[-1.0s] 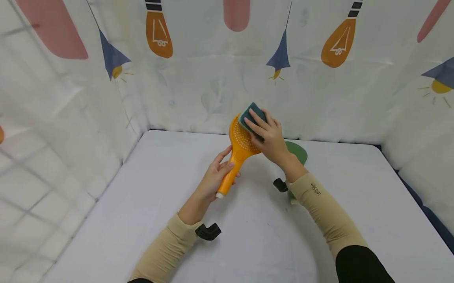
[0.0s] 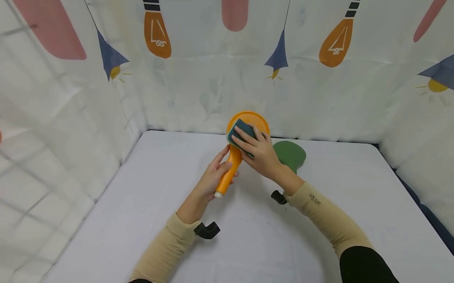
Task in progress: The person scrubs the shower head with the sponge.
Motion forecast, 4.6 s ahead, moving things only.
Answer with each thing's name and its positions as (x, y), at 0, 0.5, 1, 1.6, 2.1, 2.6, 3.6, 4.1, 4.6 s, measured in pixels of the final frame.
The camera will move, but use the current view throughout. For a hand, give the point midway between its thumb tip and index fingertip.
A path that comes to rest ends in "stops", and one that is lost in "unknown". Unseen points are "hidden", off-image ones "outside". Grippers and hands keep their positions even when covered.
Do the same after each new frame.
orange shower head: (237, 153) (245, 152) (243, 150) (235, 149) (239, 155) (246, 154) (249, 155) (239, 147) (236, 146)
teal scrub sponge: (243, 138) (265, 121) (273, 131) (250, 144) (243, 138) (263, 127) (270, 126) (263, 137) (254, 144)
left hand: (224, 154) (228, 158) (224, 156) (221, 154) (227, 158) (230, 160) (232, 161) (223, 154) (220, 152)
right hand: (230, 143) (250, 124) (260, 133) (238, 152) (229, 144) (249, 128) (256, 126) (250, 140) (242, 150)

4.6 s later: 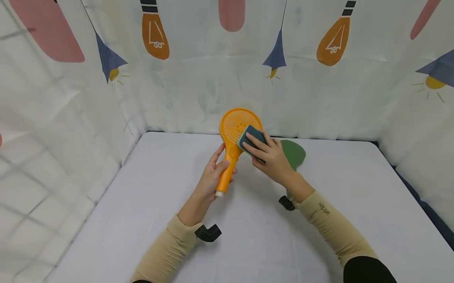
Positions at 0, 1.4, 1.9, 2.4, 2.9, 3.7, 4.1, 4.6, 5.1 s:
orange shower head: (235, 145) (214, 145) (214, 145) (214, 146) (216, 145) (209, 142) stops
teal scrub sponge: (253, 143) (268, 138) (264, 143) (250, 152) (237, 156) (239, 160) (230, 156) (243, 165) (232, 161)
left hand: (219, 152) (210, 148) (205, 146) (205, 148) (203, 145) (198, 143) (196, 144) (203, 147) (198, 144)
right hand: (241, 150) (259, 141) (254, 146) (240, 159) (225, 161) (227, 169) (217, 167) (230, 175) (220, 174)

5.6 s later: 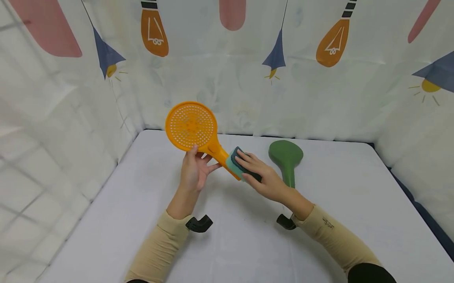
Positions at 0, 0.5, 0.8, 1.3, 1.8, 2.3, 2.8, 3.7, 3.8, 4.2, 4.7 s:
teal scrub sponge: (243, 164) (232, 160) (238, 170) (231, 156) (241, 165) (234, 156) (240, 170) (233, 155) (234, 158) (243, 164) (234, 154)
left hand: (193, 140) (196, 142) (192, 140) (201, 145) (195, 141) (202, 145) (192, 140) (204, 147) (201, 146) (196, 142) (199, 141)
right hand: (232, 168) (221, 173) (226, 184) (218, 166) (229, 177) (222, 163) (228, 183) (222, 165) (223, 167) (234, 166) (226, 151)

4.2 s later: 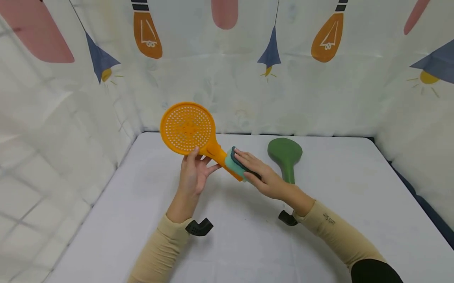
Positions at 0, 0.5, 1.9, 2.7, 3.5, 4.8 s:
orange shower head: (199, 139) (202, 140) (200, 141) (193, 143) (191, 149) (190, 151)
teal scrub sponge: (240, 164) (230, 155) (234, 158) (237, 158) (241, 165) (223, 164)
right hand: (230, 166) (221, 152) (224, 159) (224, 168) (228, 179) (212, 177)

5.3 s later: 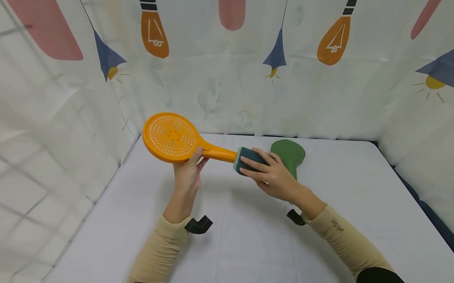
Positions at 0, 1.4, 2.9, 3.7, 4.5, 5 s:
orange shower head: (188, 144) (199, 143) (200, 144) (203, 145) (200, 143) (198, 143)
teal scrub sponge: (251, 162) (236, 157) (237, 168) (243, 168) (243, 168) (239, 175)
left hand: (189, 142) (195, 144) (196, 145) (196, 146) (201, 148) (202, 148)
right hand: (241, 174) (224, 166) (227, 182) (233, 179) (233, 180) (227, 187)

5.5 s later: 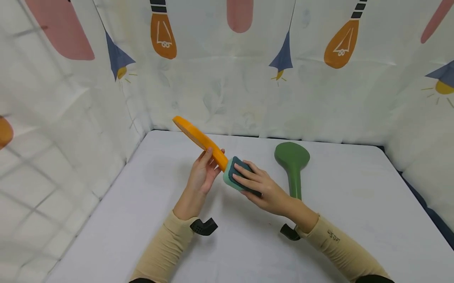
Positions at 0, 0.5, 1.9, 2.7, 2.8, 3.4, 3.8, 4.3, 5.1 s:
teal scrub sponge: (241, 175) (241, 171) (246, 173) (231, 163) (232, 168) (242, 165) (240, 163) (243, 169) (238, 170)
left hand: (204, 145) (204, 143) (201, 143) (208, 148) (206, 148) (202, 144) (206, 146) (196, 141) (196, 140)
right hand: (230, 187) (231, 182) (234, 188) (220, 178) (220, 183) (232, 173) (232, 160) (233, 177) (228, 185)

